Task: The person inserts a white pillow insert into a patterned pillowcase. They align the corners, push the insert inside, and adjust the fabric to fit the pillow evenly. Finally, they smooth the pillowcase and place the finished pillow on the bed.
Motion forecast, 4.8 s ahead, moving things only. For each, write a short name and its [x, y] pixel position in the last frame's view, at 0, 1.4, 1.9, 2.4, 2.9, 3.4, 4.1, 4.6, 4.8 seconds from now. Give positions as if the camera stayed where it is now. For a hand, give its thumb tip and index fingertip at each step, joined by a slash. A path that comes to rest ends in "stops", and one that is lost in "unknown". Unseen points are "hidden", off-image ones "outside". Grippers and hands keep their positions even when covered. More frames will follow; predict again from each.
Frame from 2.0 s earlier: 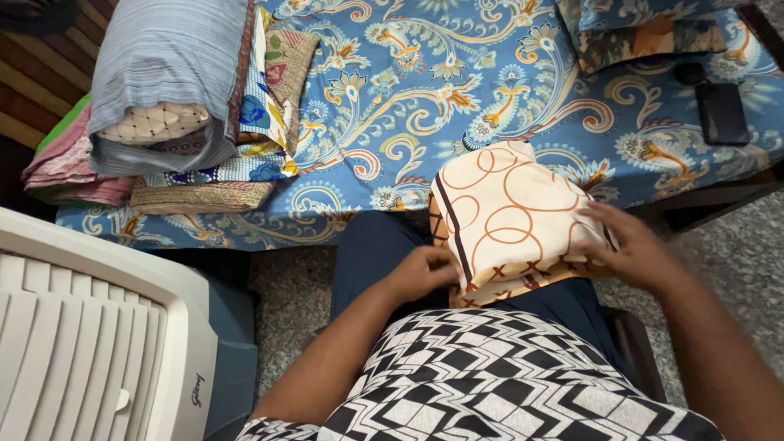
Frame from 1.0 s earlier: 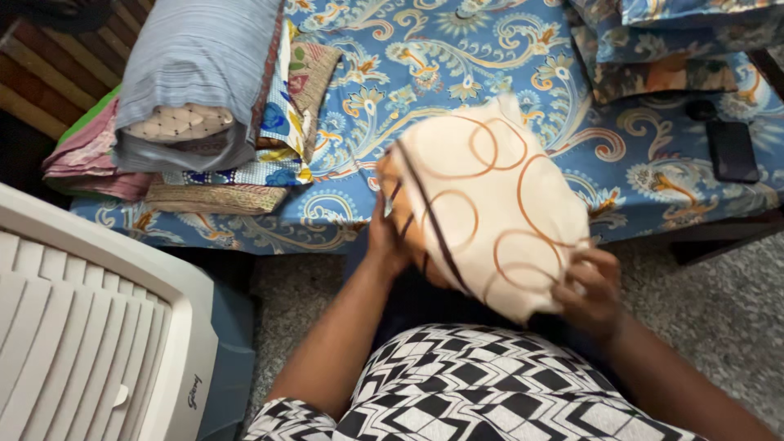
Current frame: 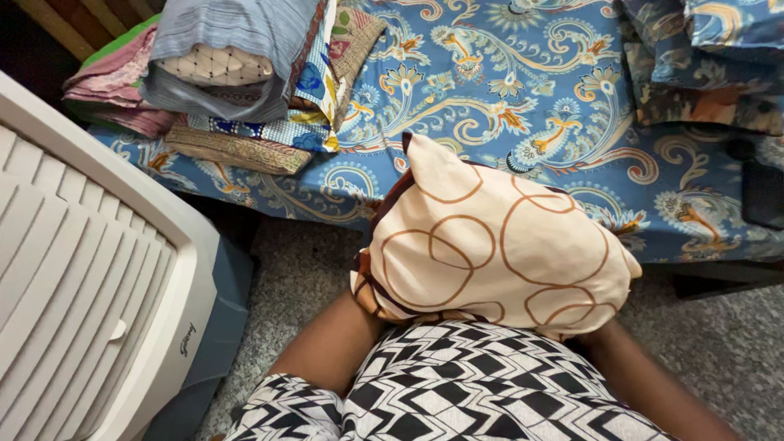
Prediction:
small pillow in cream and orange patterned pillowcase: [492, 245] [483, 238] [450, 237] [486, 252] [509, 245] [505, 245] [485, 181] [468, 179] [462, 179]
right hand: [544, 279]/[549, 266] [506, 280]/[494, 268] [548, 249]/[543, 235] [571, 252]/[556, 260] [597, 260]/[573, 250] [584, 274]/[561, 270] [544, 231]/[537, 236] [505, 244]/[501, 247] [484, 247]/[478, 245]

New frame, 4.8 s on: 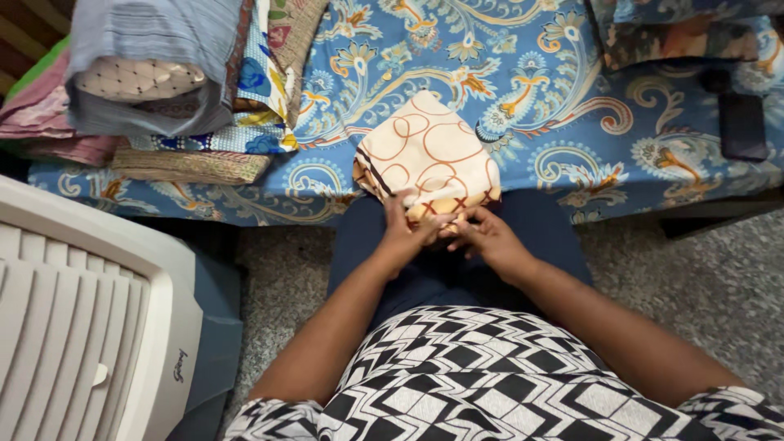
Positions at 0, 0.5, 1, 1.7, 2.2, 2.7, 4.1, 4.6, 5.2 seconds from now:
small pillow in cream and orange patterned pillowcase: [426, 159] [416, 164] [430, 171] [424, 176] [425, 181] [426, 182] [435, 230] [436, 231] [426, 224]
left hand: [440, 220]/[412, 190] [401, 211]/[394, 193] [391, 231]/[388, 209] [348, 244]/[352, 230] [357, 259]/[362, 254] [315, 253]/[318, 241] [367, 162]/[375, 173] [364, 153]/[360, 146] [348, 182]/[360, 188]
right hand: [458, 226]/[452, 224] [465, 230]/[494, 191] [519, 179]/[520, 170] [515, 185]/[511, 179] [515, 193]/[516, 182] [548, 188]/[529, 180] [484, 253]/[475, 238] [460, 194]/[470, 199] [449, 184]/[446, 184]

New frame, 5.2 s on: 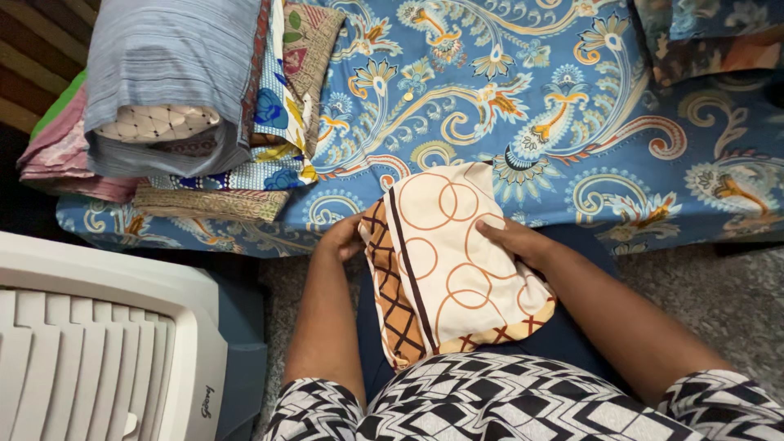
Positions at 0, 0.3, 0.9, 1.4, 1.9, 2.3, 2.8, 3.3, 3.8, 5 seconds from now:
small pillow in cream and orange patterned pillowcase: [451, 261] [446, 261] [456, 247] [457, 262] [440, 260] [447, 256] [445, 256] [452, 265] [482, 283] [547, 292]
left hand: [365, 212]/[378, 217] [345, 200]/[358, 198] [338, 192]/[336, 183] [454, 177]/[450, 152] [399, 151]/[398, 151] [384, 138]/[384, 131] [468, 291]/[465, 252] [472, 349]/[490, 282] [534, 359]/[513, 279] [444, 313]/[426, 278]
right hand: [477, 226]/[472, 219] [477, 229]/[470, 219] [496, 225]/[492, 202] [496, 261]/[495, 214] [519, 282]/[508, 260] [534, 253]/[538, 248] [548, 258]/[553, 246] [562, 251]/[561, 244] [590, 277]/[575, 253] [711, 236]/[716, 219]

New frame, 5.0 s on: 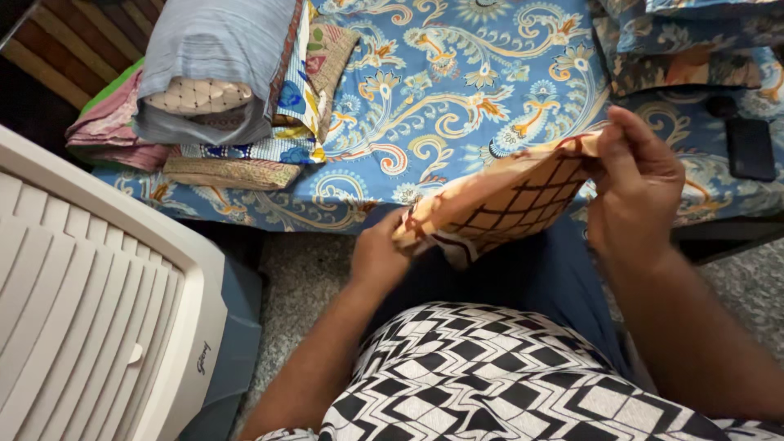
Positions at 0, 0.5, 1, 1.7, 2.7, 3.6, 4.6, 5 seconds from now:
small pillow in cream and orange patterned pillowcase: [502, 202] [487, 196] [491, 226] [527, 253] [530, 245] [468, 199] [488, 167] [509, 61]
left hand: [425, 237]/[411, 208] [376, 181]/[374, 173] [474, 197]/[482, 174] [418, 235]/[417, 205] [394, 222]/[399, 214] [342, 118]/[345, 109] [353, 51]/[357, 46] [342, 68]/[348, 52]
right hand: [609, 136]/[609, 121] [649, 130]/[647, 121] [533, 222]/[556, 164] [591, 233]/[591, 218] [601, 221]/[603, 207] [606, 146]/[597, 142] [645, 39]/[630, 50] [686, 26]/[670, 28]

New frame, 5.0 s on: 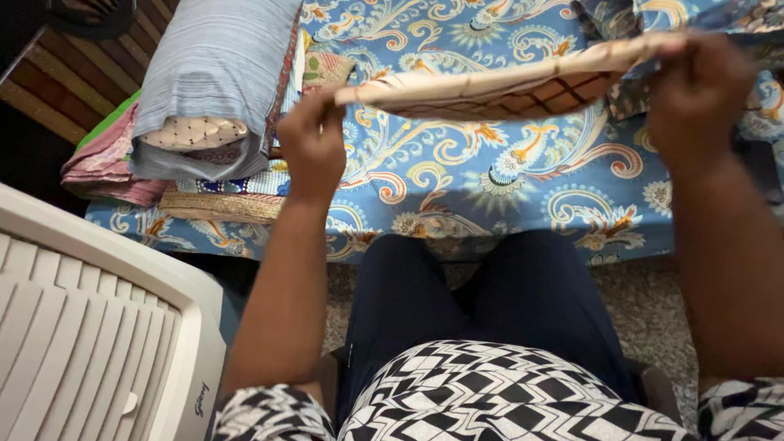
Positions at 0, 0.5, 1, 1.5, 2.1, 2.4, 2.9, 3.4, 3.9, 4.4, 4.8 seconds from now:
small pillow in cream and orange patterned pillowcase: [502, 92] [469, 196] [464, 181] [458, 193] [454, 178] [457, 184] [477, 215] [486, 254] [498, 259] [494, 257] [492, 259]
left hand: [338, 103]/[343, 87] [377, 250]/[383, 241] [377, 189]/[378, 190] [376, 172]/[371, 174] [387, 177]/[362, 179] [402, 180]/[396, 186] [400, 241]/[394, 218] [468, 303]/[455, 230] [488, 307]/[485, 268] [476, 298]/[474, 292] [474, 290]/[467, 281]
right hand: [673, 55]/[658, 57] [567, 246]/[568, 239] [565, 166]/[569, 165] [526, 148]/[533, 149] [529, 150]/[533, 160] [506, 161]/[504, 174] [538, 213]/[547, 179] [501, 276]/[498, 243] [525, 291]/[527, 257] [516, 308]/[516, 281] [530, 288]/[518, 282]

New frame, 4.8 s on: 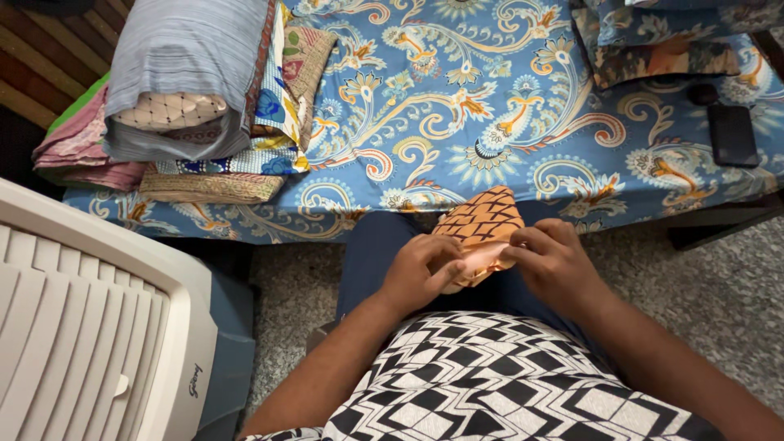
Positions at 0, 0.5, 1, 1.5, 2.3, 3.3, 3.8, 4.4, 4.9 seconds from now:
small pillow in cream and orange patterned pillowcase: [480, 233] [477, 241] [477, 240] [478, 247] [492, 248] [488, 220] [482, 215] [475, 217] [501, 209]
left hand: [462, 264]/[455, 255] [441, 256]/[443, 250] [462, 291]/[464, 286] [443, 259]/[441, 249] [462, 291]/[447, 234] [453, 272]/[459, 253] [450, 274]/[460, 252] [442, 265]/[458, 243] [428, 273]/[453, 233]
right hand: [519, 261]/[507, 254] [515, 270]/[498, 264] [510, 272]/[503, 263] [526, 282]/[507, 270] [533, 286]/[537, 255] [528, 305]/[517, 290] [526, 306]/[513, 283] [546, 255]/[525, 229] [619, 130]/[594, 116]

